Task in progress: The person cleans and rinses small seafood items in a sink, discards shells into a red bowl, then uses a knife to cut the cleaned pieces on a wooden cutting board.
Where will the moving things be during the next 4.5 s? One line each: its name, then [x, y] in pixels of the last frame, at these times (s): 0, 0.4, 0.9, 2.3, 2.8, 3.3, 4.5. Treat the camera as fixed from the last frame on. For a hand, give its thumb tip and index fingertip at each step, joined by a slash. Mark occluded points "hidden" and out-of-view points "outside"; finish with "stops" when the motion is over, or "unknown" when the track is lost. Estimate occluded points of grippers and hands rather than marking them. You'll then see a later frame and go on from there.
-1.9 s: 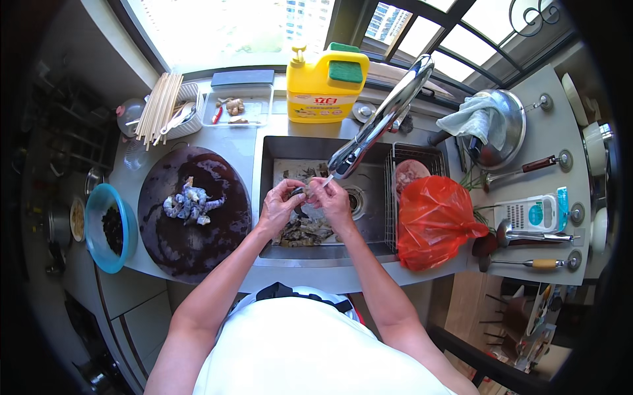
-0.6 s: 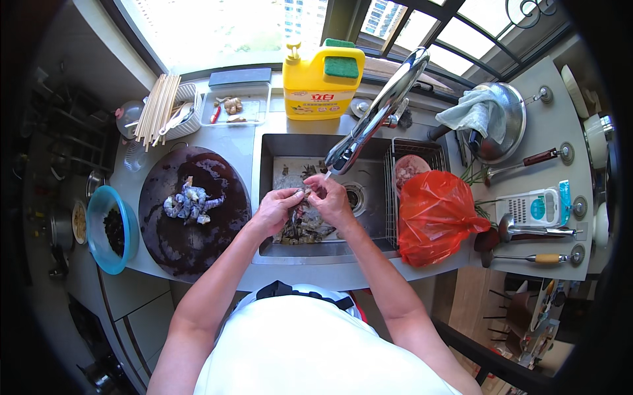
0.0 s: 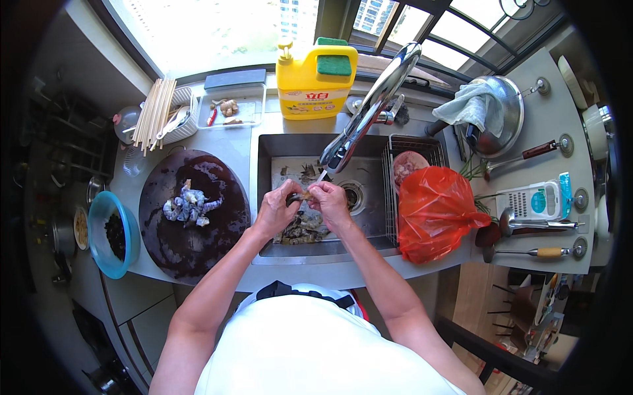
raw grey shrimp: [300, 197] [295, 189] [298, 190] [314, 181] stops
left hand: [301, 199]/[298, 188] [299, 195]/[298, 181] [303, 195]/[302, 188] [313, 187]/[313, 176] [308, 188]/[310, 175] [306, 182]/[309, 178] [312, 191]/[310, 183]
right hand: [311, 187]/[308, 189] [301, 191]/[302, 184] [313, 186]/[316, 178] [316, 188]/[319, 181] [317, 186]/[315, 178] [319, 184]/[316, 182] [318, 182]/[321, 182]

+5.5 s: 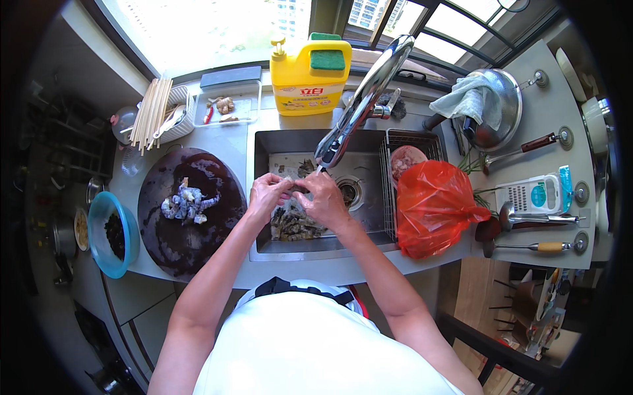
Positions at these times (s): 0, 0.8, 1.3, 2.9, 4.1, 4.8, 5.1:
left hand: [291, 179]/[286, 184] [301, 184]/[299, 181] [298, 183]/[295, 176] [302, 191]/[298, 173] [288, 189]/[291, 180] [286, 183]/[284, 175] [292, 185]/[289, 180]
right hand: [300, 193]/[302, 186] [309, 185]/[310, 180] [324, 177]/[322, 177] [307, 187]/[311, 191] [318, 177]/[316, 178] [298, 186]/[301, 176] [300, 188]/[302, 182]

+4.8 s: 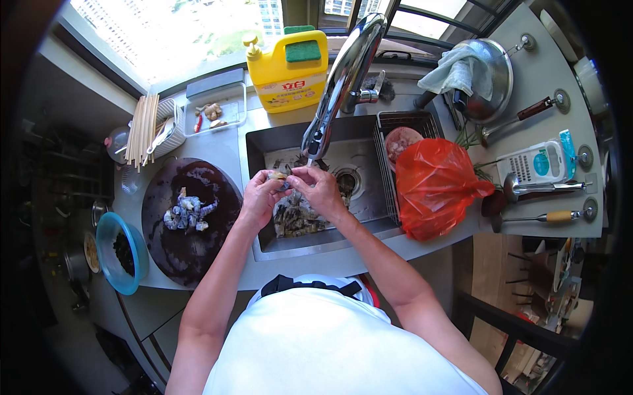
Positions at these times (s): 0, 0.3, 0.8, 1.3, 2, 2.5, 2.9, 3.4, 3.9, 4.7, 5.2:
raw grey shrimp: [281, 179] [284, 175] [284, 180] [287, 185] [291, 188] [294, 188] [276, 196] [179, 213] [184, 218] [184, 218] hidden
left hand: [280, 180]/[278, 173] [287, 181]/[283, 177] [291, 189]/[287, 185] [291, 192]/[288, 189] [290, 189]/[289, 189] [300, 191]/[296, 195] [287, 198]/[287, 200] [179, 221]/[173, 208] [223, 232]/[224, 225] [242, 234]/[243, 227] [236, 239]/[238, 232]
right hand: [292, 181]/[294, 171] [295, 184]/[296, 177] [297, 186]/[300, 181] [305, 178]/[310, 177] [305, 181]/[304, 187] [312, 179]/[314, 180] [319, 177]/[317, 177] [324, 198]/[318, 196] [317, 209]/[319, 209] [311, 215]/[311, 212] [304, 229]/[304, 229]

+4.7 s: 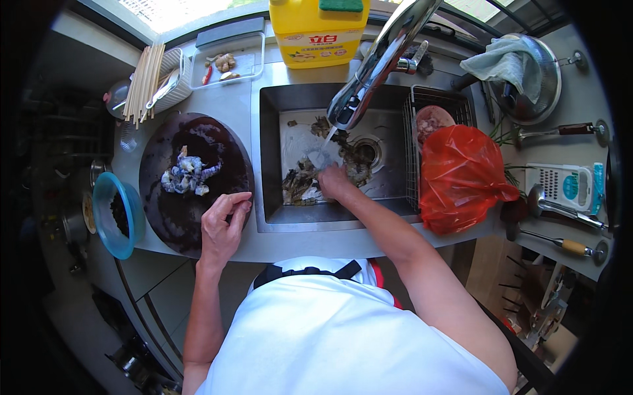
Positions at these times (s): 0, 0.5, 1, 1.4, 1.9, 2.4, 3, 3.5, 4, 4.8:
dark shrimp tail shell: hidden hidden hidden hidden [308, 165] [303, 148] [305, 143] stops
clump of shrimp shells: [303, 187] [303, 187] [301, 183] [305, 193] [323, 188] [323, 188] [306, 185] [311, 175] stops
left hand: [246, 204]/[248, 196] [239, 209]/[242, 201] [254, 213]/[257, 205] [260, 215]/[263, 208] [280, 190]/[279, 174] [295, 142]/[286, 145] [270, 171]/[271, 167] [272, 171]/[273, 165] [271, 172]/[273, 165] [299, 138]/[305, 140]
right hand: [323, 183]/[324, 181] [313, 198]/[313, 197] [308, 174]/[298, 164] [301, 189]/[301, 187] [316, 169]/[315, 169] [345, 166]/[345, 161] [310, 196]/[316, 190] [352, 157]/[357, 150] [353, 160]/[356, 156] [307, 136]/[312, 133]

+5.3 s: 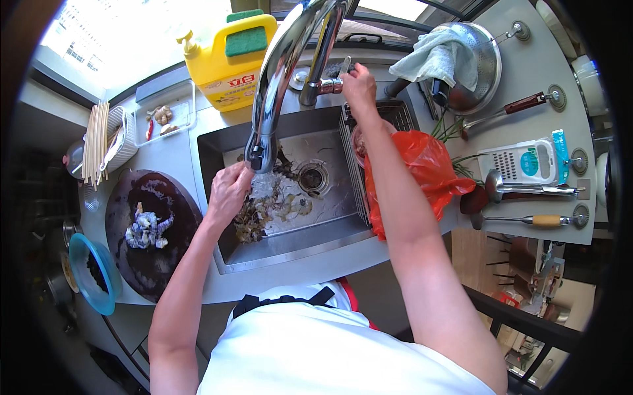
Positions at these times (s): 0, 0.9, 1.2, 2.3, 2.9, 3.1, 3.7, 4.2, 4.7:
clump of shrimp shells: [255, 217] [255, 217] [239, 218] [239, 215] [240, 212] [239, 212] [240, 214] stops
left hand: [247, 174]/[242, 182] [211, 225]/[214, 217] stops
right hand: [342, 73]/[347, 68] [292, 200]/[299, 190] [257, 220]/[263, 208] [241, 210]/[241, 205] [248, 205]/[246, 202] [254, 205]/[246, 198] [255, 211]/[250, 196] [269, 199]/[267, 190] [318, 161]/[317, 148]

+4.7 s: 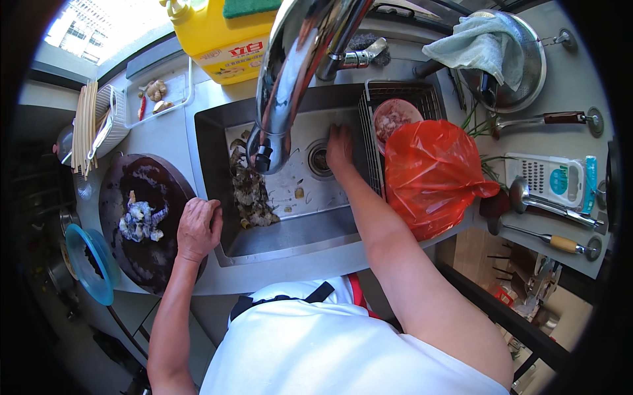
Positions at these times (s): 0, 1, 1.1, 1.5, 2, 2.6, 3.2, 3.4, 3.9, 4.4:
right hand: [334, 140]/[334, 126] [282, 172]/[279, 169] [304, 160]/[304, 155] [302, 196]/[308, 187] [313, 159]/[317, 154] [294, 167]/[296, 158] [334, 185]/[336, 184] [298, 197]/[300, 196] [277, 187]/[279, 183] [259, 166]/[259, 158]

